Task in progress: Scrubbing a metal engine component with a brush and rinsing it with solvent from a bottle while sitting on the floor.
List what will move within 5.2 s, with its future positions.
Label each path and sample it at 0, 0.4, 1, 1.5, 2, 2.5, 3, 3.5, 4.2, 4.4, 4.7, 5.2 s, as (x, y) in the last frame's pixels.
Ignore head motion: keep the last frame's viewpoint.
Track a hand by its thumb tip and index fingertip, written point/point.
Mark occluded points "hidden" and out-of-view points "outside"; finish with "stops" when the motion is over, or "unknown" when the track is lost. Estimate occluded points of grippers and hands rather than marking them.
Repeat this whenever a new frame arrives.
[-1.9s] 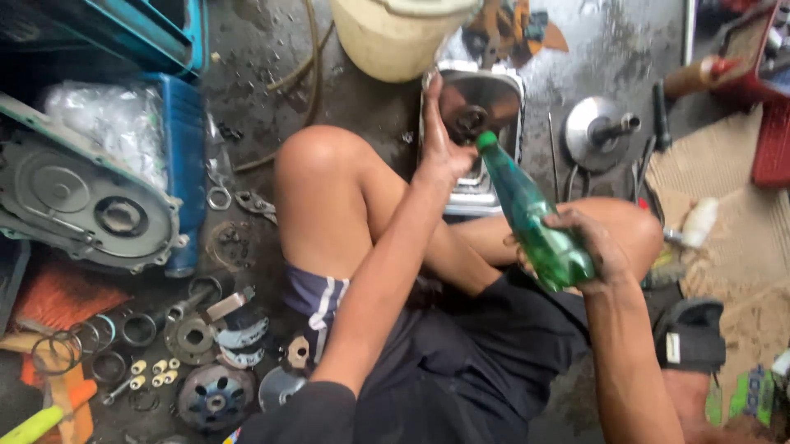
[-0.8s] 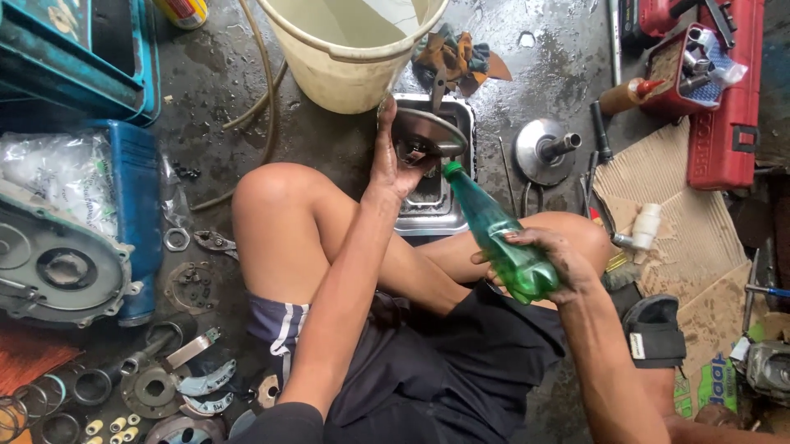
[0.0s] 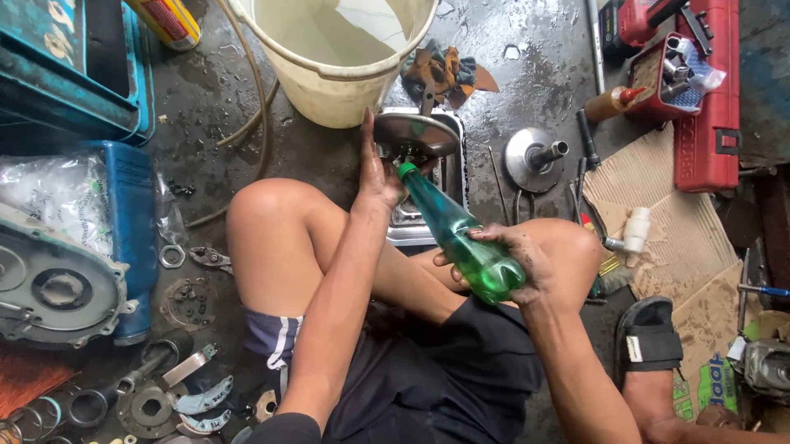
metal pulley disc with hub: (415, 136) (414, 141) (427, 171) (419, 167) (424, 163) (416, 172) (429, 169) (433, 171) (411, 167) (404, 160) (403, 153) (423, 167)
green plastic bottle: (462, 237) (491, 248) (535, 243) (529, 195) (499, 209) (526, 212) (551, 167) (544, 138) (534, 160) (528, 170) (523, 175) (552, 184)
left hand: (363, 105)/(398, 132) (368, 106)/(395, 129) (424, 161)/(459, 116) (402, 115)/(445, 136) (404, 116)/(434, 142) (413, 174)/(443, 137) (450, 220)/(436, 129) (444, 216)/(437, 129) (426, 154)/(388, 126) (416, 144)/(384, 134) (395, 133)/(390, 125) (395, 123)/(464, 137)
right hand: (488, 233)/(482, 243) (504, 242)/(490, 250) (554, 280)/(551, 218) (544, 232)/(543, 170) (534, 243)/(515, 181) (575, 228)/(535, 181) (594, 150)/(569, 131) (596, 128)/(563, 100) (574, 139)/(547, 114) (563, 147)/(552, 140) (554, 165)/(540, 134) (606, 194)/(586, 144)

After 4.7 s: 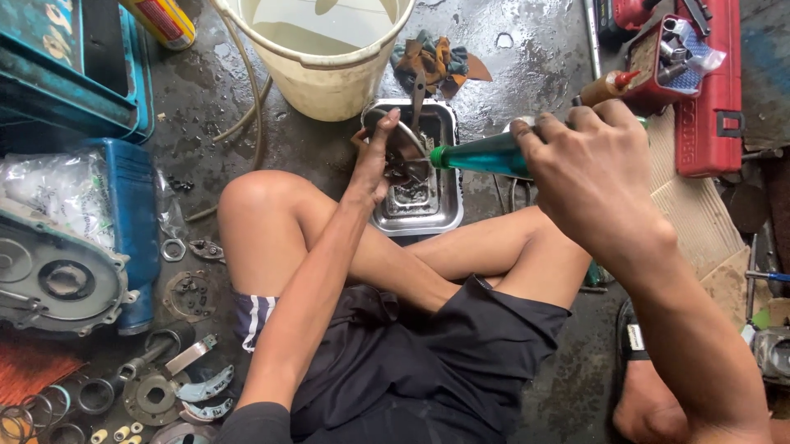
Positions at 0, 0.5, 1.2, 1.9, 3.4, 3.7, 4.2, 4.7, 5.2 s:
metal pulley disc with hub: (399, 143) (417, 155) (415, 145) (410, 143) (407, 146) (403, 145) (421, 148) (412, 141) (434, 141)
green plastic bottle: (512, 155) (539, 162) (531, 150) (508, 179) (516, 180) (530, 151) (511, 90) (496, 92) (504, 90)
left hand: (387, 122)/(388, 118) (386, 111)/(457, 123) (381, 101)/(448, 116) (387, 135)/(428, 96) (379, 103)/(434, 109) (421, 141)/(412, 96) (447, 190)/(434, 111) (448, 191)/(436, 110) (449, 200)/(448, 117)
right hand: (542, 143)/(527, 113) (595, 169)/(571, 119) (589, 152)/(563, 110) (540, 228)/(564, 185) (557, 214)/(557, 156) (525, 200)/(549, 146) (478, 115)/(518, 90) (476, 114)/(515, 92) (467, 115)/(512, 89)

